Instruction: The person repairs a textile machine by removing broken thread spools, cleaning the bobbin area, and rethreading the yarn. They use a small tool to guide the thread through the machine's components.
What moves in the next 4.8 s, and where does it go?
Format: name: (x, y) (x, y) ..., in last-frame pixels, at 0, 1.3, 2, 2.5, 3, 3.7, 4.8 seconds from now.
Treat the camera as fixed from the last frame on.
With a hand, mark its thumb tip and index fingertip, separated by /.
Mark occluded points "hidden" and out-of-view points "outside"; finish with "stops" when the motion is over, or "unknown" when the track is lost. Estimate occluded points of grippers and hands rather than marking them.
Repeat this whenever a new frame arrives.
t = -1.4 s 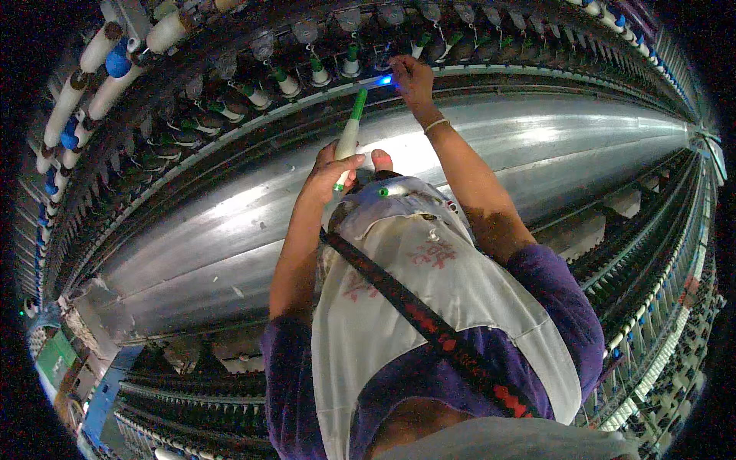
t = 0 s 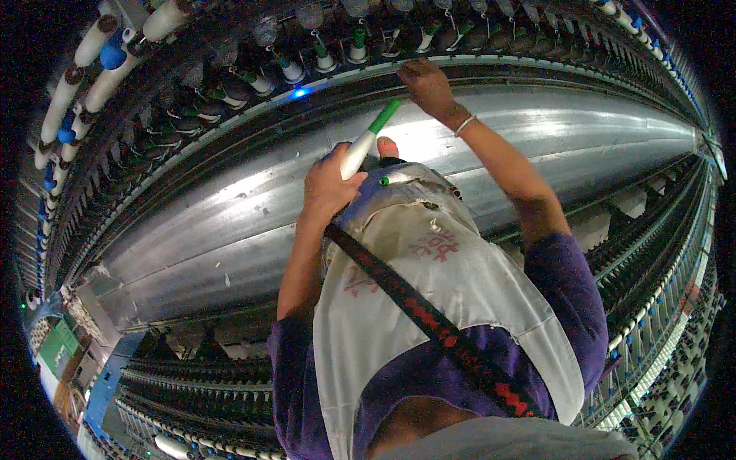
green bobbin with white yarn: (367, 140) (359, 117) (324, 139) (239, 162) (229, 158) (395, 19) hidden
left hand: (362, 176)/(346, 145) (365, 151)/(342, 124) (316, 166)/(300, 146) (234, 157)/(234, 154) (225, 154)/(219, 151) (404, 24)/(387, 12) (395, 69)/(371, 39)
right hand: (406, 81)/(403, 75) (412, 176)/(405, 173) (470, 65)/(467, 61) (418, 105)/(419, 99) (396, 66)/(393, 51) (472, 111)/(469, 111) outside

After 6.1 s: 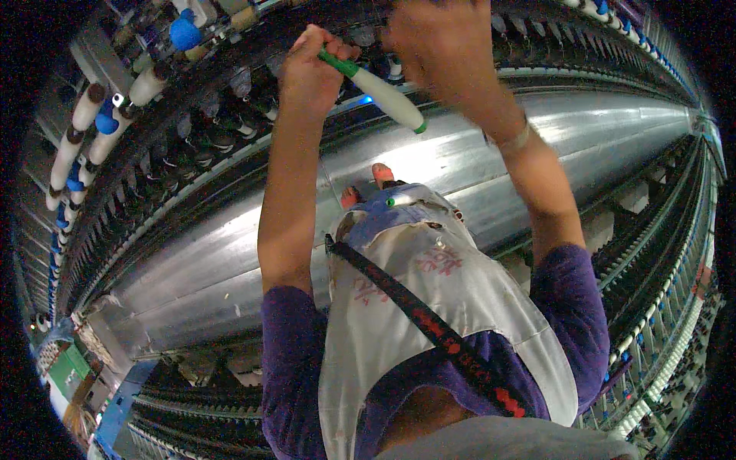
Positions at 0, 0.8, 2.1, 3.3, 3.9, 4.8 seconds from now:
green bobbin with white yarn: (374, 87) (352, 106) (346, 193) (287, 175) (344, 177) (202, 196)
left hand: (312, 26)/(327, 34) (299, 64)/(297, 70) (323, 125)/(357, 150) (267, 143)/(283, 143) (351, 152)/(359, 120) (180, 192)/(184, 188)
right hand: (400, 31)/(401, 27) (387, 111)/(382, 107) (405, 166)/(407, 168) (390, 158)/(390, 156) (375, 143)/(367, 143) (323, 111)/(327, 85)

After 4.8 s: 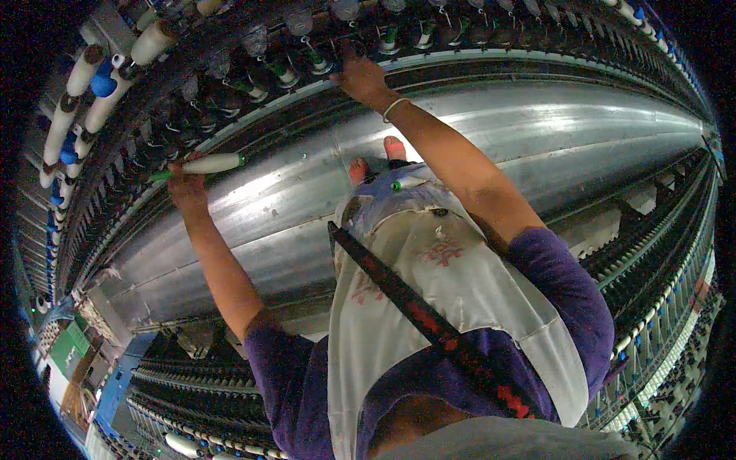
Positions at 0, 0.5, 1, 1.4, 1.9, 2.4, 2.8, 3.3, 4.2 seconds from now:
green bobbin with white yarn: (201, 167) (229, 169) (236, 162) (238, 171) (237, 156) (339, 42) (334, 66) (341, 56) hidden
left hand: (178, 163)/(183, 159) (223, 152)/(219, 155) (212, 153)/(213, 149) (229, 158)/(224, 159) (219, 148)/(220, 144) (347, 48)/(335, 33) (346, 65)/(333, 48) (353, 55)/(338, 40) (362, 68)/(333, 39)
right hand: (333, 79)/(338, 53) (366, 71)/(365, 56) (367, 70)/(362, 51) (374, 83)/(369, 59) (366, 66)/(363, 54) (423, 104)/(421, 103) (427, 116)/(425, 117) (424, 120)/(422, 123) outside

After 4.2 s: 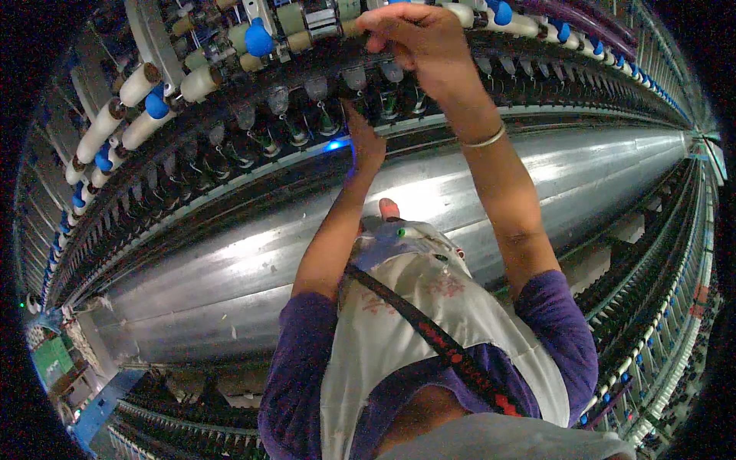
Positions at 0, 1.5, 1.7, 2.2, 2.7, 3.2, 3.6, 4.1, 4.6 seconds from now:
green bobbin with white yarn: hidden (331, 121) (331, 118) (268, 169) (241, 253) (289, 213) (292, 216) (276, 210) (265, 170)
left hand: (369, 133)/(346, 104) (352, 151)/(334, 129) (344, 126)/(320, 107) (249, 162)/(237, 159) (217, 235)/(213, 235) (285, 184)/(284, 181) (293, 187)/(292, 184) (267, 176)/(265, 176) (250, 122)/(251, 121)
right hand: (372, 36)/(373, 41) (396, 167)/(394, 161) (381, 224)/(383, 220) (284, 71)/(286, 63) (321, 134)/(320, 126) (351, 300)/(341, 294) (325, 280)/(328, 278) (304, 109)/(301, 113) (275, 49)/(267, 47)

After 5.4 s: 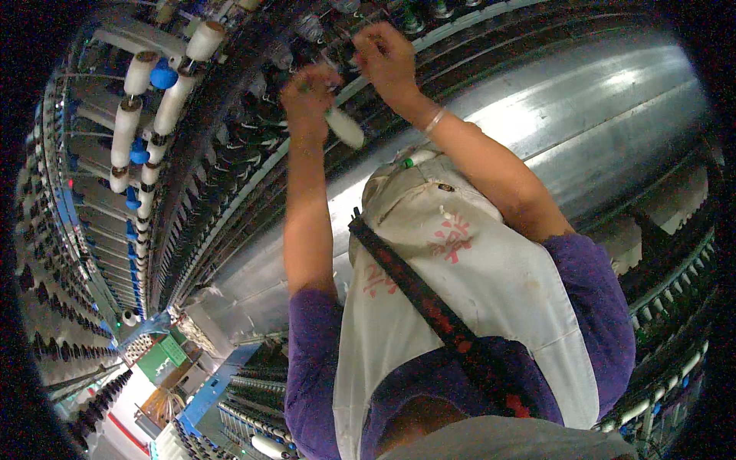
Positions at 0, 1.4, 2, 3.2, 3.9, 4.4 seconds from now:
green bobbin with white yarn: (336, 118) (342, 158) (377, 167) (421, 138) (446, 136) (319, 197)
left hand: (322, 75)/(328, 76) (261, 121)/(278, 118) (324, 101)/(329, 86) (400, 104)/(407, 92) (438, 74)/(456, 84) (325, 186)/(317, 184)
right hand: (351, 37)/(355, 43) (387, 148)/(382, 135) (417, 167)/(416, 164) (440, 134)/(432, 126) (446, 57)/(443, 51) (491, 102)/(487, 100)

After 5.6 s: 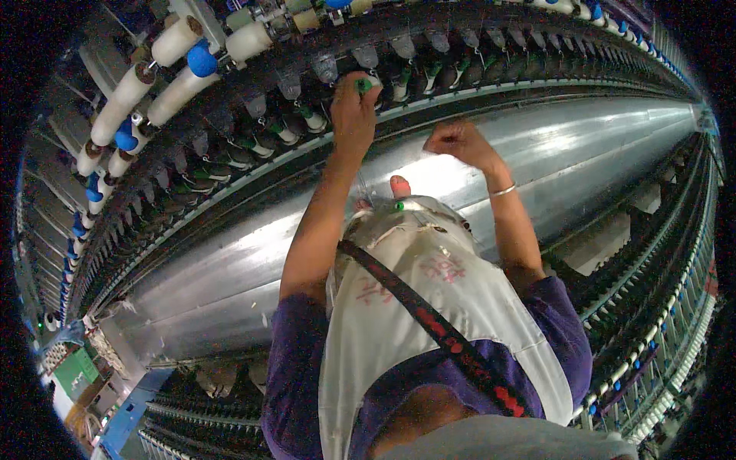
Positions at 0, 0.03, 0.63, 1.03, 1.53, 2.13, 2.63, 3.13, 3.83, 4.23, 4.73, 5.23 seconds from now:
green bobbin with white yarn: (339, 105) (339, 105) (339, 105) (339, 105) (339, 105) (335, 104) (331, 103) (399, 151) (366, 159) (396, 193) (357, 189) (285, 220)
left hand: (371, 101)/(360, 87) (374, 89)/(362, 76) (382, 101)/(349, 76) (377, 151)/(368, 120) (394, 72)/(390, 57) (386, 103)/(377, 75) (339, 88)/(318, 78) (420, 162)/(369, 102) (380, 204)/(359, 178) (390, 232)/(413, 217) (358, 227)/(342, 197) (287, 230)/(272, 219)
right hand: (435, 149)/(434, 147) (430, 155)/(428, 154) (354, 13)/(342, 16) (379, 97)/(380, 101) outside (406, 75)/(404, 69) (398, 216)/(393, 207) (408, 107)/(391, 120) (413, 139)/(417, 144) (419, 124)/(380, 134) (405, 185)/(405, 189) (463, 98)/(462, 100)

